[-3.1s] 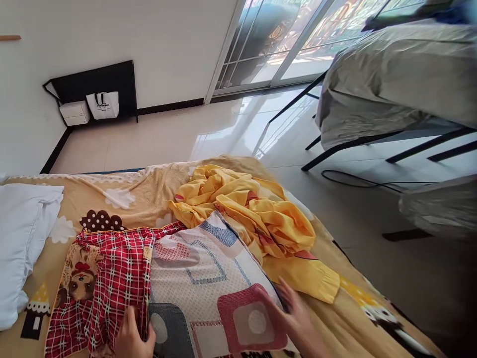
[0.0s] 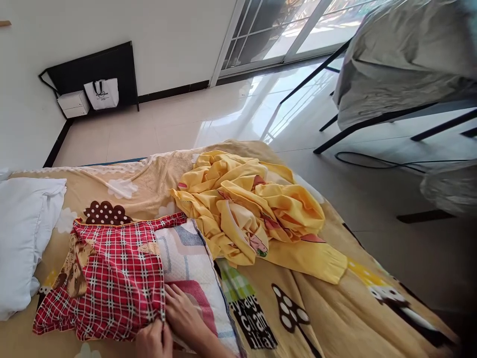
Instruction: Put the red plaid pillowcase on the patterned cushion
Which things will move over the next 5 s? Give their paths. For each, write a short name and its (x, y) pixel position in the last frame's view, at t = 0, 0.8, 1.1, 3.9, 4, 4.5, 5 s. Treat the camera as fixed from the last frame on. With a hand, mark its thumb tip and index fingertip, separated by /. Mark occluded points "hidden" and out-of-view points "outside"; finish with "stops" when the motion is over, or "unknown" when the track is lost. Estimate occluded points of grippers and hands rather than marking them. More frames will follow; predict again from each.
red plaid pillowcase: (110, 278) (110, 273) (95, 261) hidden hidden outside outside
patterned cushion: hidden (177, 318) (162, 292) hidden hidden outside outside
left hand: (159, 322)/(167, 332) (170, 258)/(173, 267) (127, 295)/(129, 281) unknown

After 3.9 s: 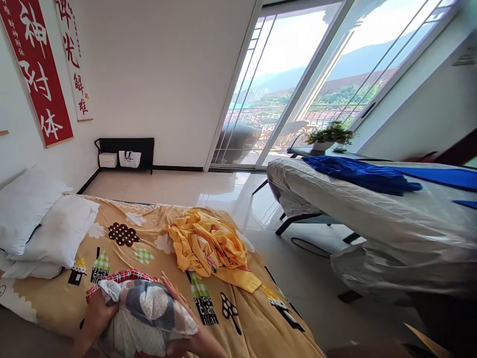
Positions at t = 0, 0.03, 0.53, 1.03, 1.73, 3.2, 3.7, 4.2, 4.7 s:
red plaid pillowcase: hidden hidden (128, 287) (133, 285) (131, 287) (136, 278) (138, 266) (127, 262) (122, 260)
patterned cushion: (145, 316) (142, 315) (138, 336) (137, 331) (136, 331) (132, 326) (143, 316) (153, 306) (139, 306)
right hand: (169, 344)/(160, 285) (162, 346)/(153, 288) (150, 311)/(146, 311) (148, 342)/(153, 312) (124, 335)/(128, 308) (132, 327)/(129, 317) unknown

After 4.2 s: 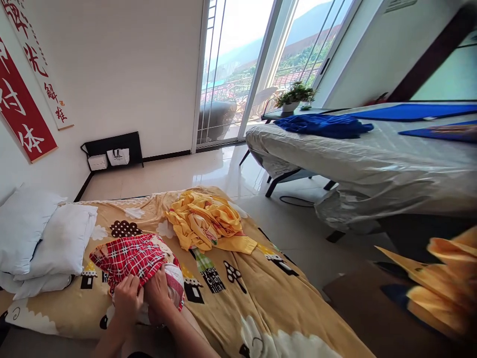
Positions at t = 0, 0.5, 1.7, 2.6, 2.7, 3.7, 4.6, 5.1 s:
red plaid pillowcase: (130, 257) (124, 255) (137, 249) (145, 286) (142, 290) (137, 269) (158, 239) (161, 254)
patterned cushion: (160, 290) (147, 293) hidden hidden hidden hidden hidden hidden
left hand: (134, 282)/(138, 283) (127, 269)/(134, 265) (132, 275)/(138, 274) (95, 278)/(94, 280) (110, 269)/(108, 263) (104, 273)/(105, 264) (176, 276)/(177, 277) (114, 243)/(105, 248)
right hand: (138, 276)/(136, 271) (149, 307)/(144, 285) (154, 297)/(144, 288) (180, 262)/(177, 255) (165, 256)/(166, 259) (169, 224)/(176, 240) unknown

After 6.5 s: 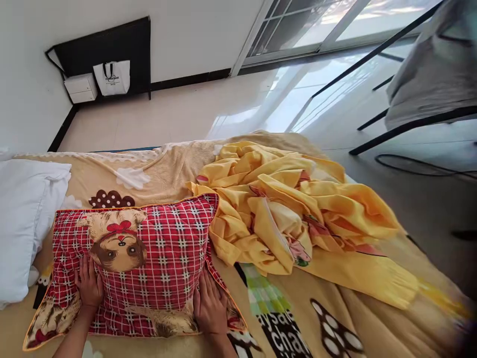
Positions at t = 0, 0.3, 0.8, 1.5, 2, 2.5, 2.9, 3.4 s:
left hand: (97, 273)/(89, 257) (98, 271)/(90, 254) (100, 231)/(102, 219) (112, 220)/(114, 211) (69, 239)/(64, 227) (62, 250)/(65, 255) (37, 249)/(38, 264) (55, 283)/(60, 296)
right hand: (197, 290)/(200, 270) (198, 290)/(200, 270) (148, 223)/(151, 208) (128, 213)/(128, 207) (177, 223)/(178, 212) (196, 241)/(198, 246) (204, 255)/(210, 279) (212, 305)/(207, 325)

